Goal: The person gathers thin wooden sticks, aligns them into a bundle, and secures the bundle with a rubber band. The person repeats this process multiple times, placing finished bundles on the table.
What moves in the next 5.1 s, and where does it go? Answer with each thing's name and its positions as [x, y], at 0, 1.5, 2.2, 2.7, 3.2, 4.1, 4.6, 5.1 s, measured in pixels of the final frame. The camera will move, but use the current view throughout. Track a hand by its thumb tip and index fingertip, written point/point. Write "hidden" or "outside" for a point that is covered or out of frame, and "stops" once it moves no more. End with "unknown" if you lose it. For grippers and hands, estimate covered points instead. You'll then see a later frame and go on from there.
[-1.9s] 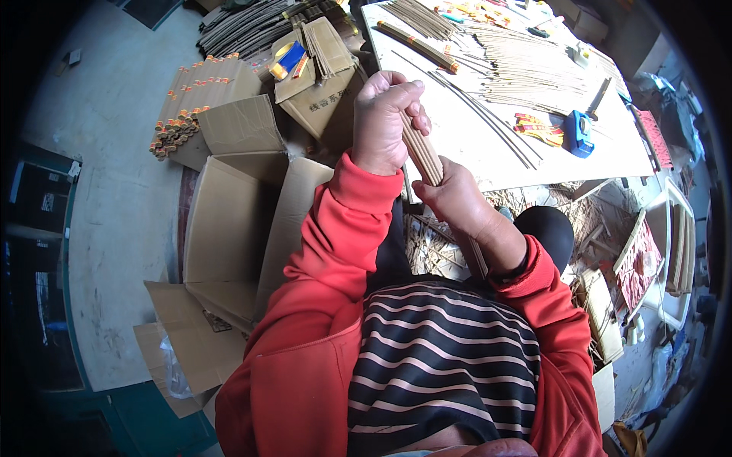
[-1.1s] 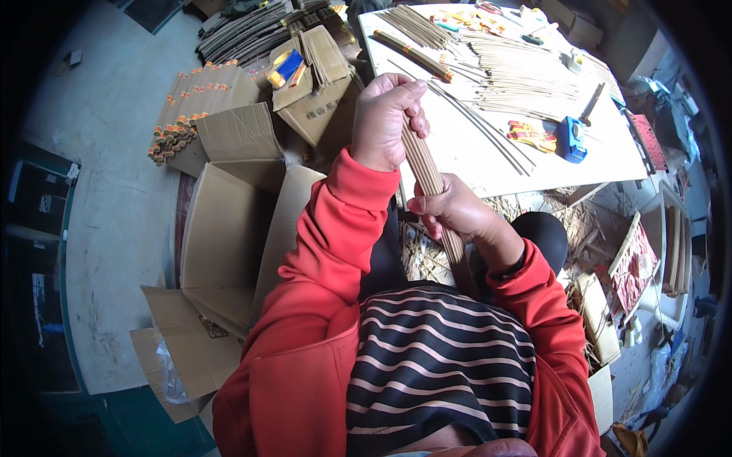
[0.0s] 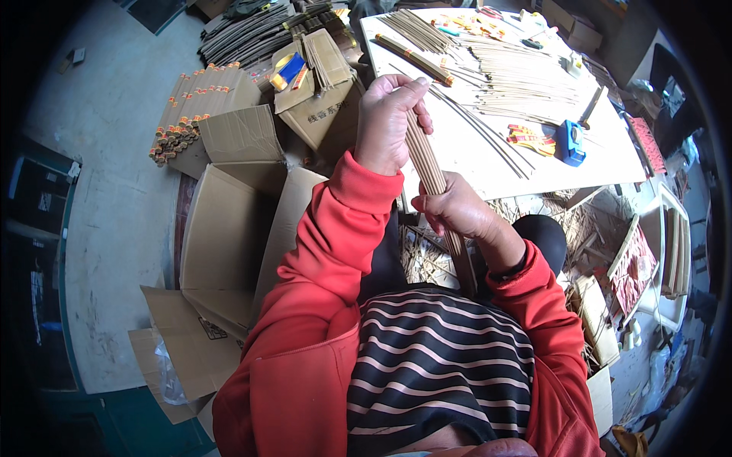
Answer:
bundle of thin wooden sticks: [435, 186] [428, 177] [429, 162] [420, 162] [416, 139] [407, 126] [399, 121] [400, 122]
left hand: [421, 80]/[414, 86] [397, 87]/[405, 87] [414, 96]/[414, 97] [377, 84]/[374, 91] [420, 111]/[421, 110] [418, 111]/[417, 114] [411, 109]/[409, 107] [411, 110]/[410, 108]
right hand: [414, 203]/[420, 200] [417, 204]/[423, 203] [419, 185]/[427, 185] [434, 214]/[432, 213] [417, 183]/[423, 187] [419, 186]/[429, 189] [421, 164]/[425, 175] [422, 165]/[425, 176]

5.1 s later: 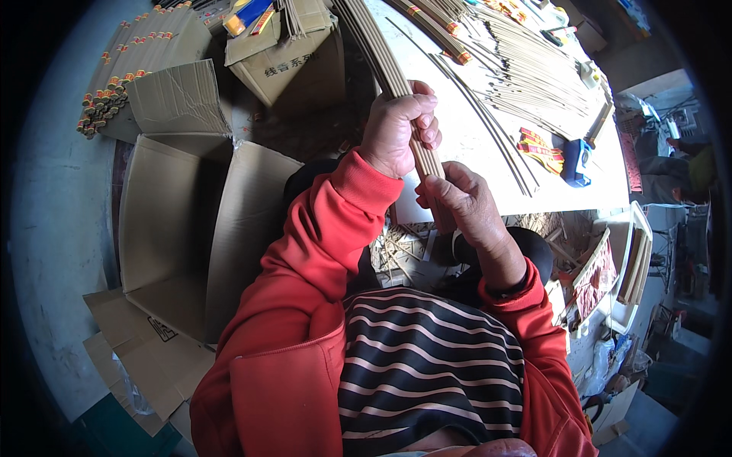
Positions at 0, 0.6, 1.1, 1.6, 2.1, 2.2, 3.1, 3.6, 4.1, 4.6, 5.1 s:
bundle of thin wooden sticks: [409, 111] [373, 94] [371, 92] [365, 93] [356, 94] [355, 91] [357, 94] [298, 90] [368, 90] [397, 96] [400, 120]
single thin wooden stick: hidden hidden hidden hidden hidden hidden [364, 104] [486, 167] [490, 116] [481, 127] [481, 127]
left hand: [431, 98]/[428, 94] [393, 76]/[390, 74] [392, 76]/[388, 73] [384, 73]/[377, 72] [374, 74]/[367, 74] [373, 74]/[365, 74] [367, 65]/[361, 71] [286, 58]/[283, 75] [382, 69]/[374, 70] [425, 93]/[420, 92] [400, 69]/[402, 79]
right hand: [431, 177]/[427, 186] [449, 199]/[451, 193] [448, 196]/[451, 190] [448, 196]/[453, 188] [450, 189]/[456, 183] [451, 187]/[458, 183] [462, 187]/[466, 188] [558, 253]/[559, 252] [528, 185]/[536, 180] [411, 178]/[429, 165] [410, 198]/[418, 193]

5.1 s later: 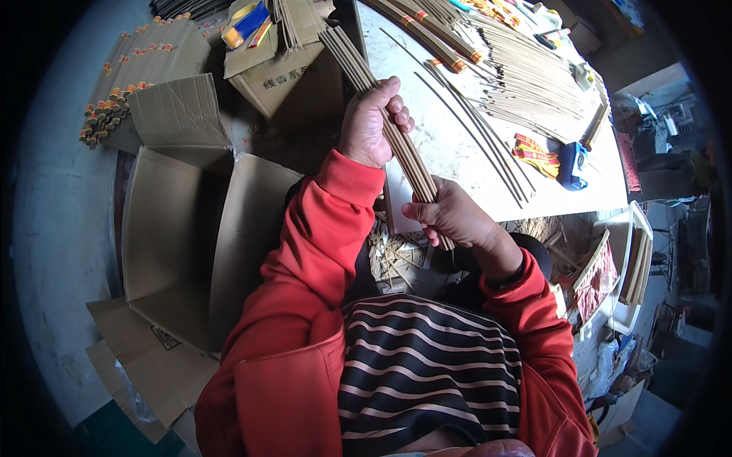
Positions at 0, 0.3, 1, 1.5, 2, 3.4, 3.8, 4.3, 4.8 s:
bundle of thin wooden sticks: [395, 131] [395, 134] [395, 122] [391, 128] [396, 137] [415, 178] [431, 209] [418, 196] [412, 195]
left hand: [393, 81]/[395, 91] [396, 81]/[391, 96] [413, 91]/[403, 95] [396, 80]/[392, 92] [401, 90]/[397, 105] [435, 111]/[428, 116] [457, 155]/[446, 142] [435, 134]/[425, 145] [435, 144]/[422, 143]
right hand: [406, 208]/[414, 202] [406, 210]/[416, 209] [399, 203]/[414, 193] [400, 202]/[412, 199] [414, 204]/[431, 204] [419, 259]/[432, 247] [416, 280]/[426, 266] [416, 268]/[425, 251] [422, 255]/[433, 243]

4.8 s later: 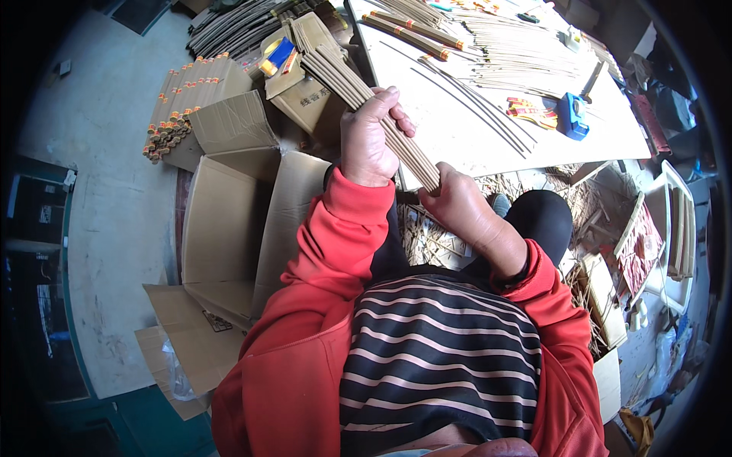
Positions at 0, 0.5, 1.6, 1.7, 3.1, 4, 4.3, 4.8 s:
bundle of thin wooden sticks: [396, 137] [395, 148] [409, 161] [410, 161] [412, 169] [419, 44] [431, 64] [436, 64]
left hand: [392, 91]/[386, 94] [389, 95]/[388, 89] [391, 138]/[416, 108] [391, 139]/[416, 109] [387, 143]/[415, 112] [442, 31]/[436, 14] [451, 55]/[445, 30] [447, 34]/[455, 21]
right hand: [424, 195]/[433, 186] [413, 211]/[420, 206] [440, 176]/[424, 187] [440, 177]/[425, 188] [448, 187]/[429, 183] [430, 91]/[422, 87] [436, 88]/[426, 74] [440, 72]/[429, 65]

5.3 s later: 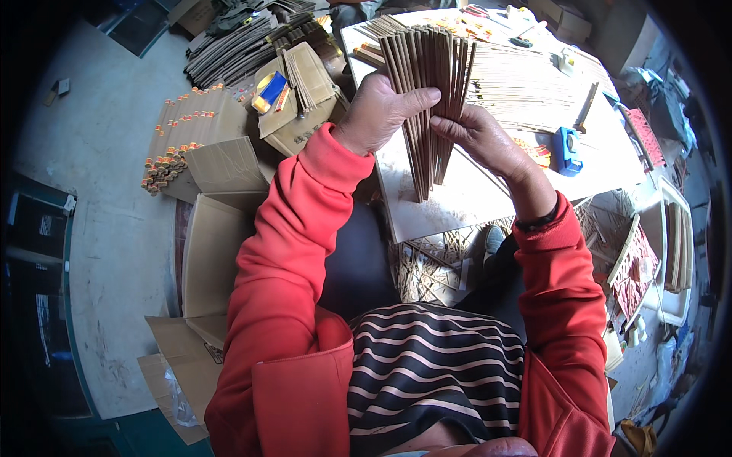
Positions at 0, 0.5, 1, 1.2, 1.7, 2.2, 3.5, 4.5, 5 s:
bundle of thin wooden sticks: [427, 120] [421, 116] [421, 107] [423, 118] [403, 118] [399, 183] [397, 156] [386, 160] [406, 150]
left hand: [436, 95]/[442, 75] [424, 91]/[428, 69] [437, 85]/[444, 74] [441, 98]/[446, 79] [402, 68]/[413, 71] [383, 117]/[389, 117] [411, 128]/[402, 134] [388, 130]/[384, 138] [405, 114]/[399, 124]
right hand: [434, 122]/[423, 116] [428, 123]/[422, 122] [422, 119]/[415, 121] [423, 123]/[417, 126] [418, 140]/[411, 137] [410, 230]/[408, 225] [415, 209]/[426, 203] [398, 206]/[408, 203] [412, 193]/[414, 191]

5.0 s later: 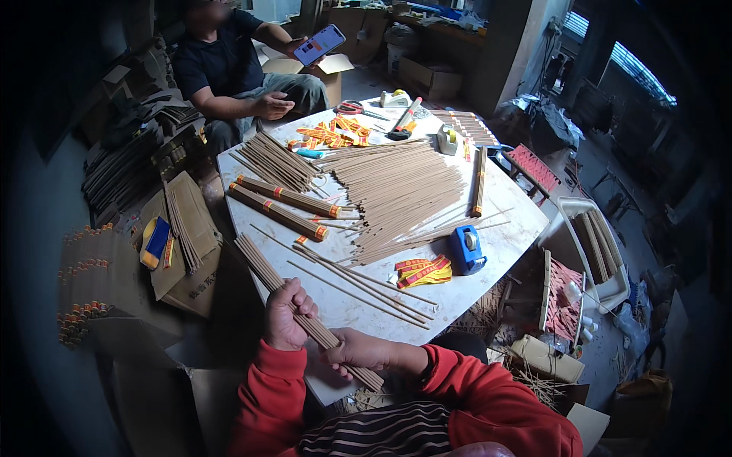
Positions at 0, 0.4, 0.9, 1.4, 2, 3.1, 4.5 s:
left hand: [294, 278]/[290, 290] [296, 282]/[295, 294] [304, 282]/[300, 297] [311, 283]/[308, 296] [311, 282]/[311, 294] [314, 286]/[312, 295] [316, 288]/[311, 295]

